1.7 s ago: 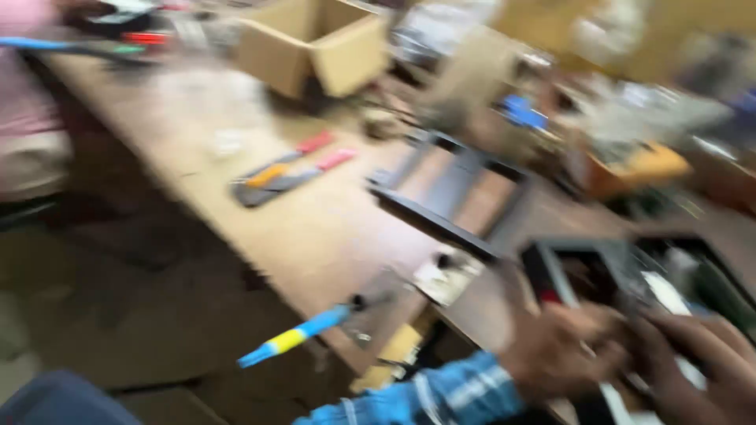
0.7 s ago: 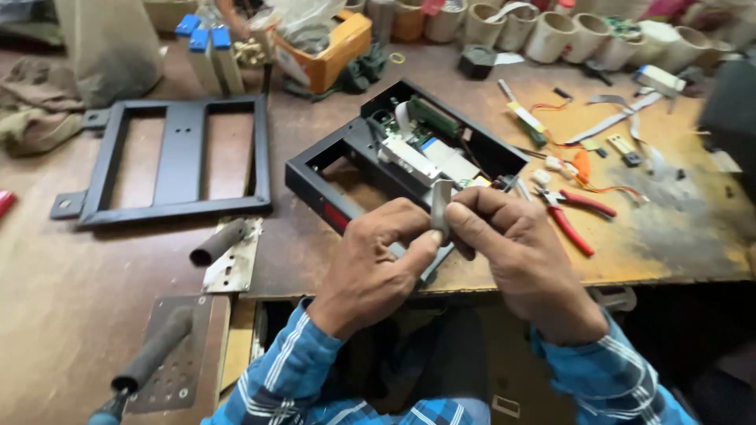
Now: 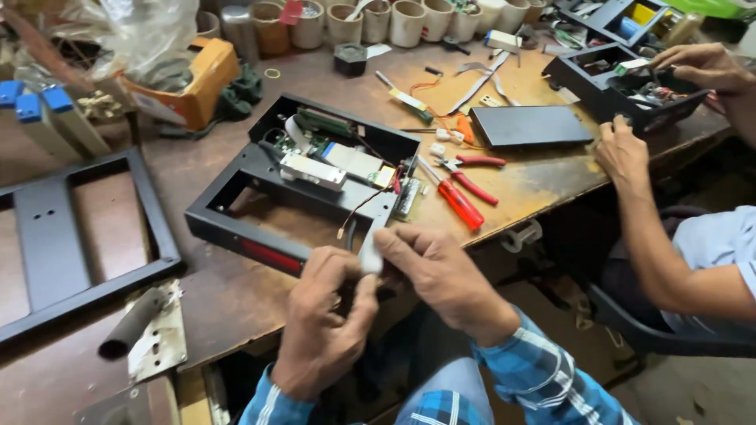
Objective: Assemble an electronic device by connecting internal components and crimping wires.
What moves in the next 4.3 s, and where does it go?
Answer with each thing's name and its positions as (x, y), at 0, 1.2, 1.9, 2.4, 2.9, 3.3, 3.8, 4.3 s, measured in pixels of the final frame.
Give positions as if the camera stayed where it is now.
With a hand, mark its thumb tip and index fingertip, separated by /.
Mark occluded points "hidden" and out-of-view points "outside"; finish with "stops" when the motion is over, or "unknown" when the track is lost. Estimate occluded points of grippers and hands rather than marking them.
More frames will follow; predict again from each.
black open device chassis: (307, 183) (275, 155) stops
grey ribbon cable in black sleeve: (366, 250) (353, 202) (361, 209) (348, 218) (352, 224) (354, 197) (411, 206) (424, 204)
left hand: (369, 280)/(363, 274) (362, 239)/(361, 228) (359, 260)/(370, 237) (343, 256)/(337, 241) (348, 288)/(351, 259) (401, 226)/(393, 223) (414, 200)/(414, 206) (408, 218)/(413, 205)
right hand: (384, 234)/(373, 257) (369, 175)/(371, 171) (396, 236)/(395, 224) (374, 237)/(375, 215) (366, 252)/(355, 233) (462, 229)/(447, 230) (415, 214)/(411, 201) (432, 203)/(426, 196)

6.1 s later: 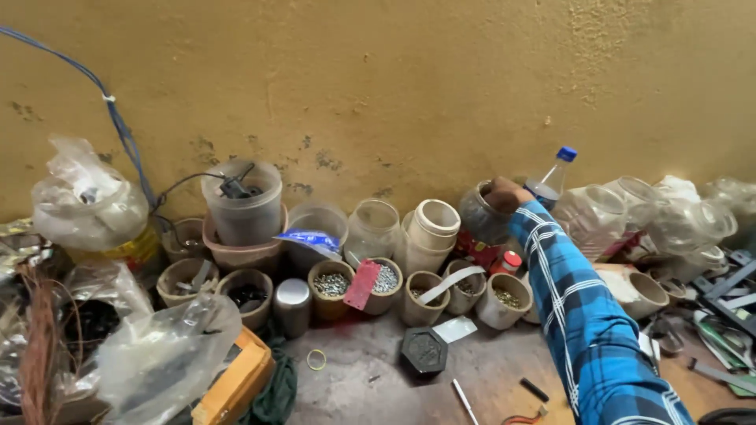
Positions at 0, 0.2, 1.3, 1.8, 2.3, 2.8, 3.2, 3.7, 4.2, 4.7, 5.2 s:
small black ribbon connector: hidden hidden hidden (520, 165) outside outside outside outside outside outside outside
right hand: (476, 206)/(481, 201) (476, 206)/(473, 201) (483, 216)/(477, 211) (506, 172)/(512, 164) outside outside outside outside outside outside outside

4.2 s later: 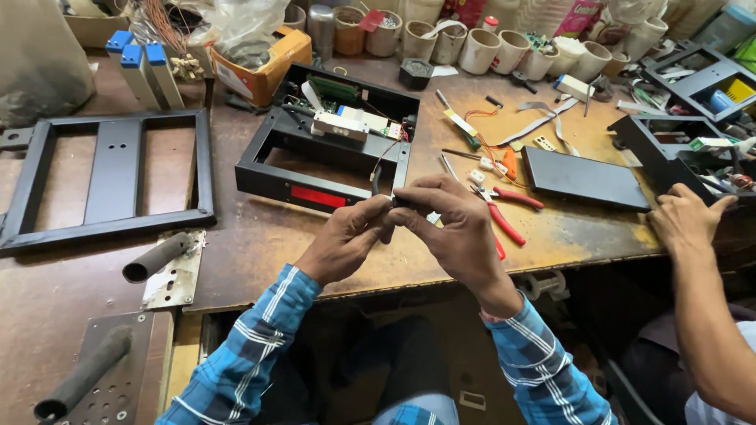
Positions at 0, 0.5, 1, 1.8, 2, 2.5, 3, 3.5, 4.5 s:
grey ribbon cable in black sleeve: (377, 187) (380, 183) (378, 186) (362, 191) (360, 198) (369, 188) (376, 186) (376, 182) (364, 193)
small black ribbon connector: (397, 201) (398, 204) (395, 210) (369, 207) (367, 205) (372, 205) (350, 215) (347, 222) (366, 225)
left hand: (391, 220)/(397, 219) (391, 212)/(391, 227) (389, 223)/(399, 221) (373, 221)/(376, 213) (373, 214)/(368, 189) (358, 211)/(371, 202) (343, 224)/(349, 200) (342, 237)/(346, 210) (364, 241)/(368, 215)
right hand: (395, 219)/(397, 191) (399, 221)/(392, 191) (402, 223)/(395, 196) (385, 220)/(372, 200) (382, 214)/(368, 193) (375, 221)/(377, 190) (359, 220)/(360, 217) (355, 221)/(354, 217) (379, 221)/(376, 223)

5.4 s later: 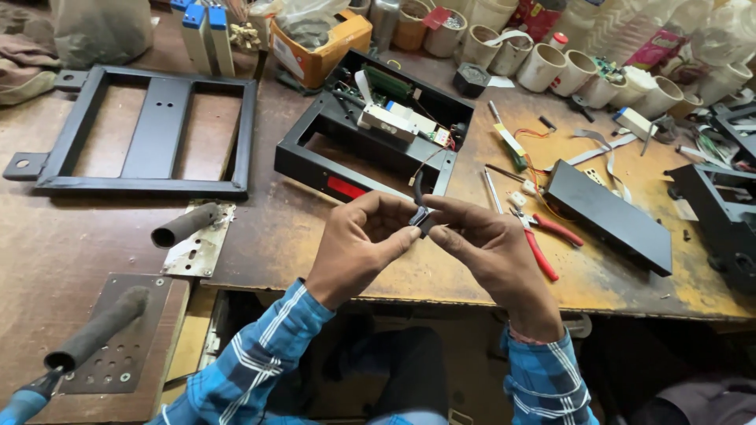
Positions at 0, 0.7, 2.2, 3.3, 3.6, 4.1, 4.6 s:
grey ribbon cable in black sleeve: (418, 195) (428, 193) (439, 191) (433, 188) (434, 191) (428, 192) (430, 196)
small black ribbon connector: (423, 221) (471, 219) (469, 233) (454, 214) (451, 218) (442, 212) (417, 210)
left hand: (415, 232)/(416, 212) (466, 239)/(466, 216) (472, 240)/(476, 224) (459, 221)/(461, 208) (456, 226)/(456, 212) (438, 219)/(441, 210) (398, 215)/(414, 205)
right hand: (435, 234)/(428, 201) (484, 230)/(484, 208) (480, 245)/(480, 231) (469, 230)/(464, 208) (464, 229)/(460, 215) (454, 222)/(446, 214) (369, 244)/(358, 227)

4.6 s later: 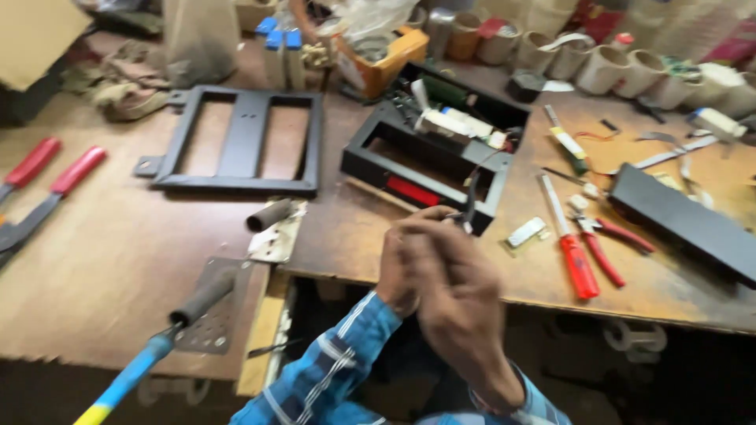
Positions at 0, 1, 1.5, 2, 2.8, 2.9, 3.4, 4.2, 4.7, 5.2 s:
grey ribbon cable in black sleeve: (469, 207) (493, 218) (471, 219) (481, 220) (481, 218) (480, 215) (471, 208) (462, 204) (456, 204) (450, 209)
small black ribbon connector: (456, 220) (496, 240) (486, 237) (475, 234) (460, 238) (462, 232) (460, 233) (452, 231) (425, 232) (412, 234)
red-handled crimping tool: (35, 198) outside (401, 128) (521, 373) (448, 307) (436, 302) (409, 295) (393, 278) stops
left hand: (439, 222)/(454, 214) (407, 222)/(414, 218) (454, 220)/(466, 217) (480, 239)/(486, 233) (455, 244)/(457, 231) (451, 245)/(452, 230) (403, 292)/(408, 300) (381, 294)/(393, 284) (386, 297)/(404, 272) (383, 290)/(397, 269)
right hand: (416, 243)/(406, 229) outside (431, 84)/(438, 134) (529, 368)/(510, 387) (450, 314)/(430, 299) (436, 313)/(420, 296) (409, 325)/(399, 302) (461, 243)/(453, 215) (436, 241)/(439, 213) (422, 243)/(425, 228)

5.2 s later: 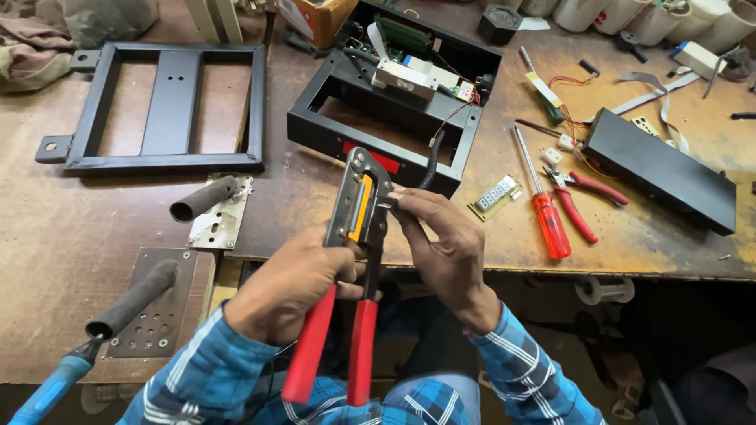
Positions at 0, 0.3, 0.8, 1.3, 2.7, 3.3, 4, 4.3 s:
grey ribbon cable in black sleeve: (430, 168) (431, 158) (441, 170) (440, 166) (447, 157) stops
small black ribbon connector: (387, 198) (399, 211) (416, 231) (394, 230) (374, 214) (377, 218) (380, 221) (380, 225)
red-handled crimping tool: (350, 262) (357, 268) (365, 277) (354, 279) (379, 257) (379, 261) stops
left hand: (354, 266)/(372, 239) (338, 279)/(389, 244) (366, 298)/(387, 260) (387, 265)/(408, 282) (394, 257)/(403, 261) (357, 216)/(398, 257) (401, 271)/(407, 283) (396, 275)/(405, 279)
right hand: (396, 211)/(398, 195) (413, 201)/(411, 185) (429, 228)/(420, 221) (396, 222)/(397, 218) (382, 208)/(388, 208) (391, 209)/(397, 214) (389, 220)/(390, 217) (407, 227)/(392, 213)

